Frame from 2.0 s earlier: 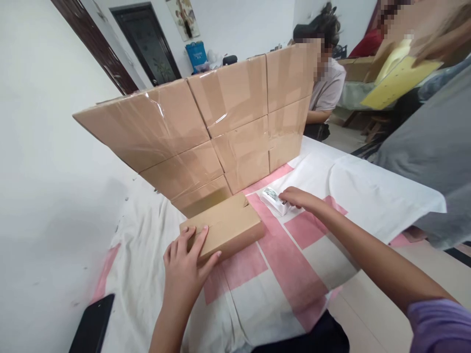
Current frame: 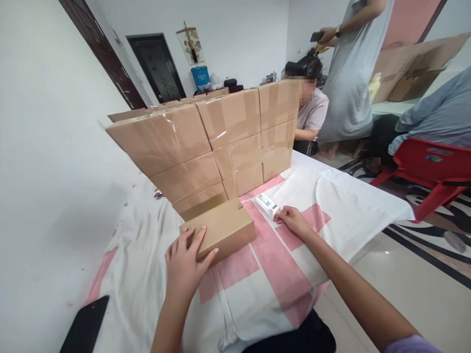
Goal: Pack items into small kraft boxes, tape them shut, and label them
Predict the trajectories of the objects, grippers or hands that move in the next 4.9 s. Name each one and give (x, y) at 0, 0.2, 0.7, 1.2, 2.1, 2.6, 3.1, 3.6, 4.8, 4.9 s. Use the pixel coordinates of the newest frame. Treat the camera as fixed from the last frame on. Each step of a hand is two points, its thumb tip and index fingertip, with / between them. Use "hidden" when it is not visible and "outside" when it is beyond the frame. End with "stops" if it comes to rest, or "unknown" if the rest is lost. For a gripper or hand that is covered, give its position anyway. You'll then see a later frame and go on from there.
small kraft box with folding flaps: (219, 229) (218, 230) (217, 235) (221, 240) (224, 238) (235, 248) (256, 269) (179, 283) (169, 290) (169, 290)
strip of clear tape: hidden (275, 211) (230, 219) (216, 226) (220, 225) (209, 238) (197, 253) (184, 269) (164, 270) (164, 271)
yellow backing sheet: hidden hidden hidden (188, 235) (188, 235) (188, 235) (188, 235) (188, 235) (188, 235) (217, 224)
left hand: (209, 246)/(203, 228) (214, 245)/(206, 227) (212, 258)/(207, 233) (246, 263)/(222, 239) (251, 262)/(224, 239) (251, 284)/(229, 249) (245, 327)/(241, 279) (163, 325)/(140, 286) (147, 328)/(122, 301) (147, 328)/(123, 300)
right hand: (272, 211)/(285, 216) (272, 210)/(282, 217) (230, 224)/(238, 222) (227, 231)/(223, 227) (218, 230)/(235, 220) (224, 234)/(221, 204) (265, 242)/(264, 218) (233, 216)/(225, 211) (232, 222)/(228, 226) (223, 227)/(220, 229)

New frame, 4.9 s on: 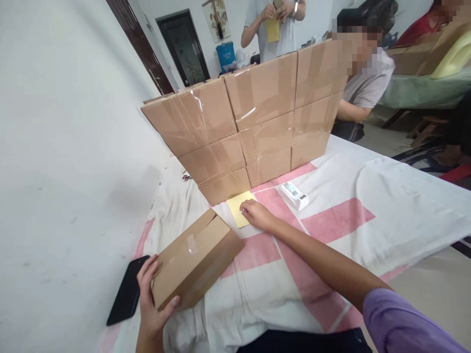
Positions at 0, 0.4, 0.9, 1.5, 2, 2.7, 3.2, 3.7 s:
small kraft box with folding flaps: (196, 262) (196, 261) (196, 261) (197, 259) (231, 237) stops
blue-bordered white label: hidden hidden hidden (255, 180) (269, 214) (249, 268) (258, 313) (264, 342)
strip of clear tape: (191, 244) (193, 244) (193, 244) (195, 242) (228, 222) hidden hidden hidden
yellow backing sheet: (241, 209) (247, 209) (264, 203) stops
left hand: (178, 288)/(159, 262) (177, 287)/(159, 262) (179, 289)/(160, 264) (179, 288)/(162, 261) (209, 260)/(199, 230) (238, 276)/(241, 279) (248, 319)/(249, 325) unknown
right hand: (245, 213)/(241, 214) (232, 203)/(227, 205) (258, 196)/(252, 199) (253, 181)/(254, 181) (267, 210)/(271, 205) (255, 278)/(253, 253) (256, 312)/(254, 315) (257, 336)/(272, 347)

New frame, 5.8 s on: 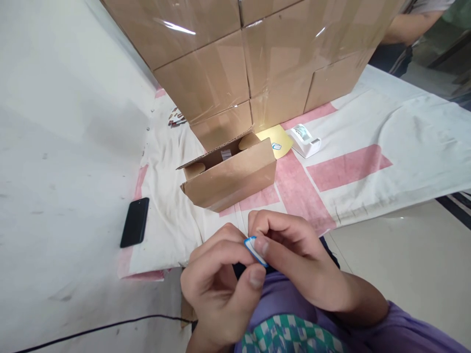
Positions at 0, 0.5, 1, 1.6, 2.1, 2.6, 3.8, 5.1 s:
blue-bordered white label: (256, 251) (257, 247) (258, 245) (260, 242) (256, 239) (256, 227) (261, 224) (267, 208)
left hand: (264, 264)/(261, 272) (264, 259)/(261, 270) (268, 255)/(264, 267) (268, 250)/(264, 263) (260, 248)/(260, 261) (258, 238)/(259, 245) (255, 226)/(259, 237) (265, 213)/(267, 222)
right hand: (248, 241)/(265, 259) (250, 238)/(267, 255) (250, 241)/(268, 253) (253, 230)/(269, 252) (251, 227)/(267, 252) (253, 226)/(270, 239) (264, 222)/(268, 232) (277, 212)/(283, 219)

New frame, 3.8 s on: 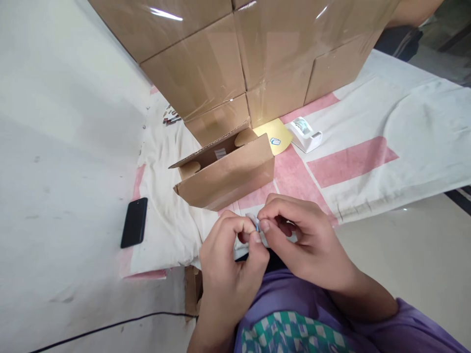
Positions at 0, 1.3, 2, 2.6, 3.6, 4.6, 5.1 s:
small kraft box with folding flaps: (224, 171) (224, 171) (224, 171) (224, 171) (224, 171) (233, 166) (231, 172)
blue-bordered white label: (257, 227) (264, 208) (289, 178) (282, 181) (286, 177) (248, 131) (253, 136)
blue-bordered white label: hidden hidden (299, 131) (279, 140) (268, 143) stops
left hand: (251, 228)/(255, 241) (263, 213)/(264, 222) (294, 138)/(281, 150) (281, 147)/(270, 143) (260, 104)/(243, 117) (219, 151)/(223, 159) (222, 153)/(225, 161)
right hand: (260, 224)/(263, 236) (274, 212)/(281, 220) (296, 181)/(301, 187) (290, 184)/(291, 186) (293, 172)/(293, 184) (252, 125)/(250, 135) (259, 129)/(259, 140)

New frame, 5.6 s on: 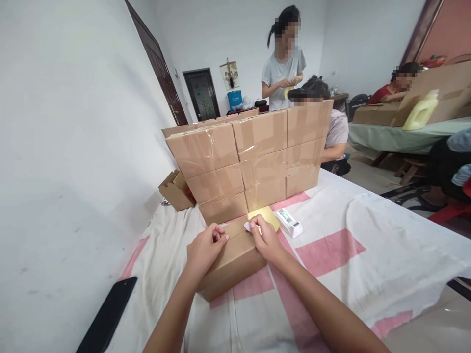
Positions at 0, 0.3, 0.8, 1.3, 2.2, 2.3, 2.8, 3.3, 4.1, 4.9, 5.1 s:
small kraft box with folding flaps: (230, 257) (231, 257) (225, 252) (225, 250) (227, 250) (226, 250) (227, 248) (226, 248) (223, 249) (221, 261) (218, 262)
blue-bordered white label: (247, 226) (246, 228) (247, 228) (258, 233) (254, 237) (252, 239) (249, 240) (249, 242) (247, 249) hidden hidden
left hand: (224, 236)/(222, 237) (225, 235)/(224, 229) (231, 264)/(224, 242) (233, 262)/(225, 241) (229, 263)/(222, 240) (229, 263)/(222, 240) (229, 263)/(222, 239) (228, 264)/(222, 239) (220, 266)/(221, 239) (212, 275)/(216, 251) (213, 276)/(216, 250)
right hand: (252, 222)/(252, 229) (250, 224)/(251, 232) (253, 222)/(251, 230) (258, 229)/(259, 234) (254, 235)/(259, 239) (253, 237)/(258, 240) (252, 238)/(255, 240) (253, 238)/(261, 250) (256, 246)/(255, 253) (247, 272)/(245, 255) (247, 270)/(244, 257)

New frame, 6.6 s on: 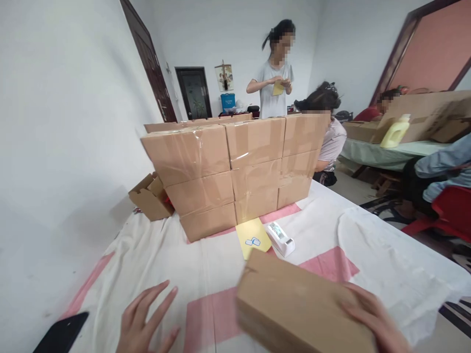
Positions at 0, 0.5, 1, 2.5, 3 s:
small kraft box with folding flaps: (302, 307) (308, 222) (311, 181) hidden hidden

